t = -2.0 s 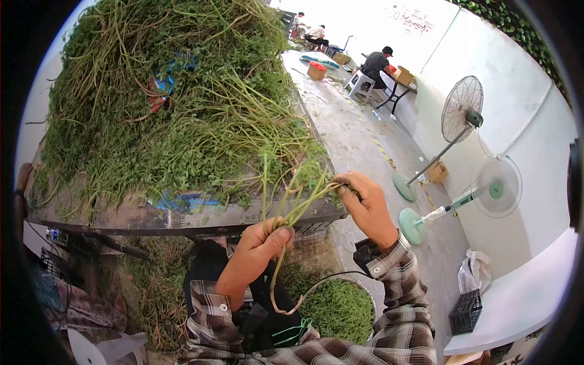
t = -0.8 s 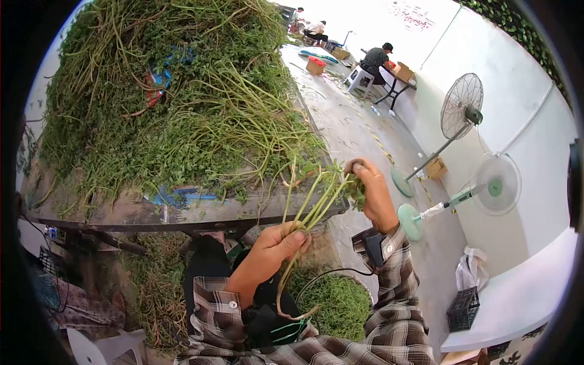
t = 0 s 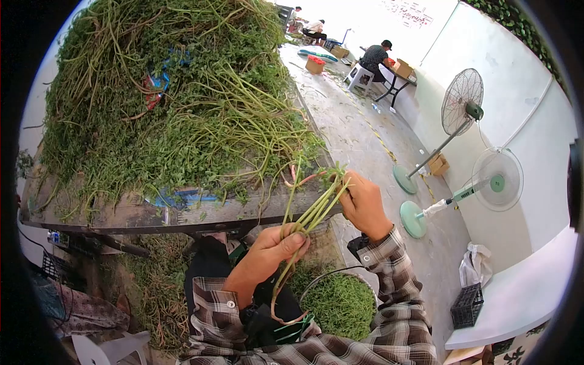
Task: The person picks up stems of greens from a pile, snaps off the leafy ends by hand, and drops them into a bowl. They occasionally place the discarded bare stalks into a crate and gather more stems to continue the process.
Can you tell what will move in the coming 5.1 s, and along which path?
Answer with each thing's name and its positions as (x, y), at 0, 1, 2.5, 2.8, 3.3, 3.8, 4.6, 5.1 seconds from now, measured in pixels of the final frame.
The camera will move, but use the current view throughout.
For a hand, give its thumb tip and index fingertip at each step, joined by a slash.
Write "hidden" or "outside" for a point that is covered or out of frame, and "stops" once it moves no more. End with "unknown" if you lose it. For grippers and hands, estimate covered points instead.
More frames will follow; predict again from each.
small bunch of green stems with a curved pinkish end: (299, 225) (318, 228) (311, 225) (308, 233) (300, 242) (301, 238) (296, 226) (313, 229)
handful of leafy tips: (341, 177) (401, 280) hidden hidden hidden hidden hidden hidden
left hand: (300, 234)/(305, 249) (313, 230)/(322, 238) (314, 234)/(318, 242) (314, 243)/(315, 255) (309, 251)/(314, 259) (310, 244)/(305, 259) (301, 232)/(306, 238) (316, 238)/(315, 243)
right hand: (340, 190)/(340, 182) (410, 269)/(408, 271) (379, 222)/(371, 220) (360, 174)/(350, 168) (325, 181)/(305, 171) (330, 192)/(314, 186) (388, 191)/(384, 195) (391, 219)/(387, 216)

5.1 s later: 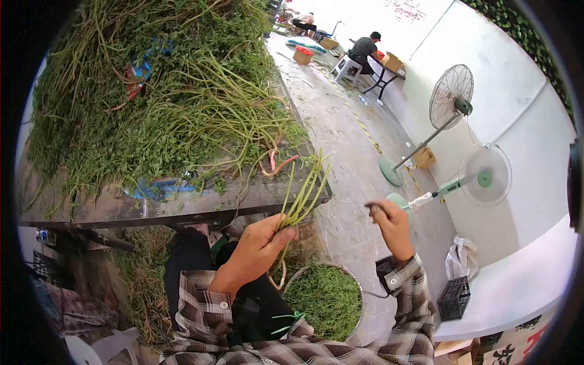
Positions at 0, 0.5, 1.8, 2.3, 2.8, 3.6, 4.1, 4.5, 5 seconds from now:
small bunch of green stems with a curved pinkish end: (290, 220) (287, 224) (251, 208) (241, 196) (252, 200) (221, 191) (246, 199) (243, 200) (251, 203)
snapped bare green stalk pieces: hidden hidden (342, 207) (365, 238) (292, 248) (365, 231) (320, 258) (309, 269) (294, 264)
left hand: (293, 230)/(292, 235) (288, 233)/(285, 231) (253, 204)/(267, 212) (244, 194)/(260, 204) (259, 202)/(268, 213) (214, 192)/(228, 201) (243, 200)/(255, 213) (236, 199)/(250, 213) (243, 200)/(256, 216)
right hand: (374, 211)/(370, 207) (324, 179)/(329, 171) (330, 252)/(335, 234) (314, 245)/(308, 235) (258, 249)/(255, 239) (362, 221)/(354, 224) (294, 257)/(286, 248) (268, 271)/(259, 269) (258, 261)/(257, 253)

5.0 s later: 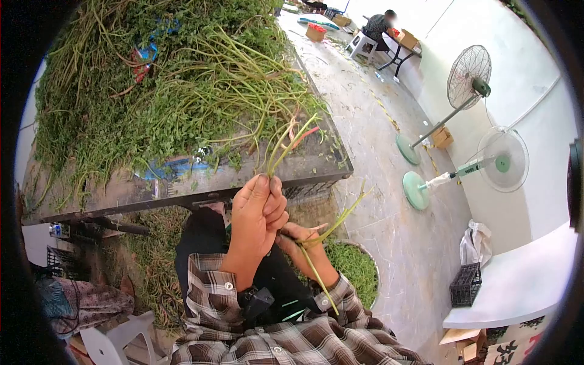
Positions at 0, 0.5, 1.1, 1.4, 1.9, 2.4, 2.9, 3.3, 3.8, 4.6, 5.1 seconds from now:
small bunch of green stems with a curved pinkish end: (269, 178) (249, 175) (254, 171) (255, 172) (270, 178) (214, 166) (314, 192) (361, 213) hidden hidden hidden
snapped bare green stalk pieces: (315, 243) (323, 234) (330, 214) (331, 215) (348, 215) (381, 223) (352, 237) (368, 234) hidden hidden hidden
right hand: (277, 240)/(275, 231) (283, 231)/(281, 228) (302, 206)/(296, 207) (311, 205)/(302, 205) (317, 203)/(312, 201) (360, 213)/(356, 214) (319, 241)/(309, 231) (348, 223)/(341, 226) (343, 223)/(342, 230) (342, 105)/(335, 102) (315, 72)/(309, 66)

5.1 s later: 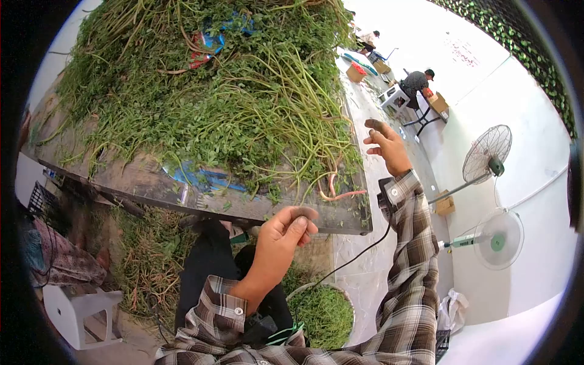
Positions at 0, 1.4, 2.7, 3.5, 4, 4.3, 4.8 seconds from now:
thick bunch of long leafy green stems: (303, 95) (291, 168) (299, 186) (317, 196) (313, 201) (309, 201) (306, 198)
left hand: (304, 219)/(313, 214) (278, 200)/(293, 190) (309, 222)/(297, 201) (319, 241)/(318, 213) (317, 235)/(318, 223) (313, 229)/(316, 232) (312, 224)/(308, 235)
right hand: (372, 133)/(367, 124) (324, 225)/(325, 213) (309, 240)/(309, 224) (332, 221)/(346, 190) (319, 217)/(319, 203) (323, 210)/(325, 200) (320, 209)/(322, 201)

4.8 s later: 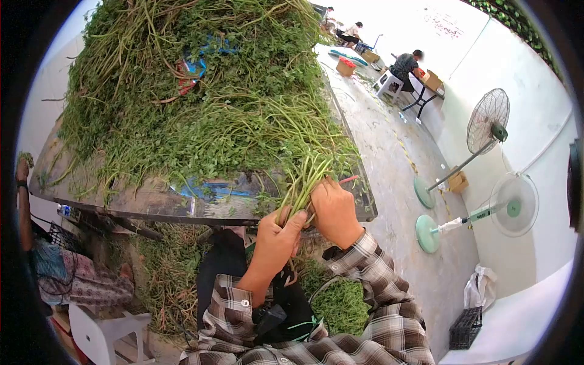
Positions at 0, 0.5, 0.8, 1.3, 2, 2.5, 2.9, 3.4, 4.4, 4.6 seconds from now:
thick bunch of long leafy green stems: (300, 192) (282, 182) (276, 173) (245, 171) (238, 173) (233, 175) (281, 178) (337, 214) (269, 187) (275, 187)
handful of leafy sprigs: hidden hidden hidden (342, 122) (342, 170) (340, 212) (331, 233) (353, 247) hidden hidden
left hand: (304, 213)/(304, 225) (287, 200)/(291, 212) (281, 193)/(285, 207) (248, 195)/(255, 210) (234, 195)/(247, 207) (234, 197)/(248, 206) (293, 210)/(298, 205) (332, 241)/(328, 233) (275, 209)/(280, 217) (278, 216)/(281, 220)
right hand: (315, 200)/(315, 192) (297, 178)/(299, 172) (298, 162)/(301, 161) (346, 103)/(334, 109) (315, 168)/(316, 170) (352, 174)/(349, 156) (319, 234)/(313, 212) (350, 239)/(345, 221) (287, 200)/(284, 189) (292, 190)/(287, 177)

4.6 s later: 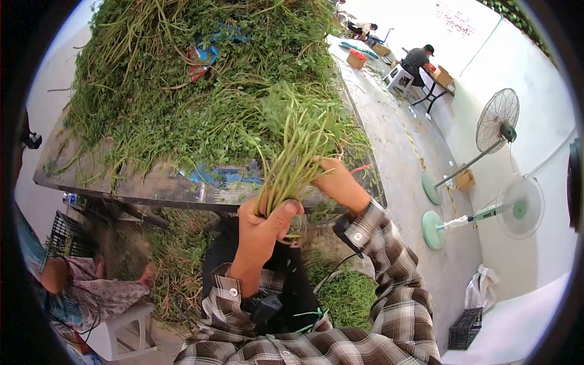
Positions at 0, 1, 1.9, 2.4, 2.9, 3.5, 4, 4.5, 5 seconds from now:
thick bunch of long leafy green stems: (287, 173) (349, 200) (338, 187) (331, 191) (331, 185) (342, 192) (351, 201) (364, 209) (368, 215)
handful of leafy sprigs: hidden hidden (394, 195) (405, 237) (366, 278) hidden hidden hidden hidden
left hand: (291, 201)/(293, 206) (333, 226)/(336, 235) (320, 214)/(328, 217) (338, 213)/(336, 216) (332, 211)/(335, 215) (347, 217)/(345, 220) (354, 227)/(352, 225) (364, 245)/(362, 240) (364, 240)/(360, 237)
right hand: (303, 177)/(299, 164) (337, 217)/(318, 198) (403, 167)/(397, 168) (408, 219)/(401, 223) (368, 271)/(365, 275) (401, 193)/(398, 190) (387, 215)/(374, 216) (362, 236)/(358, 230) (400, 230)/(412, 204)

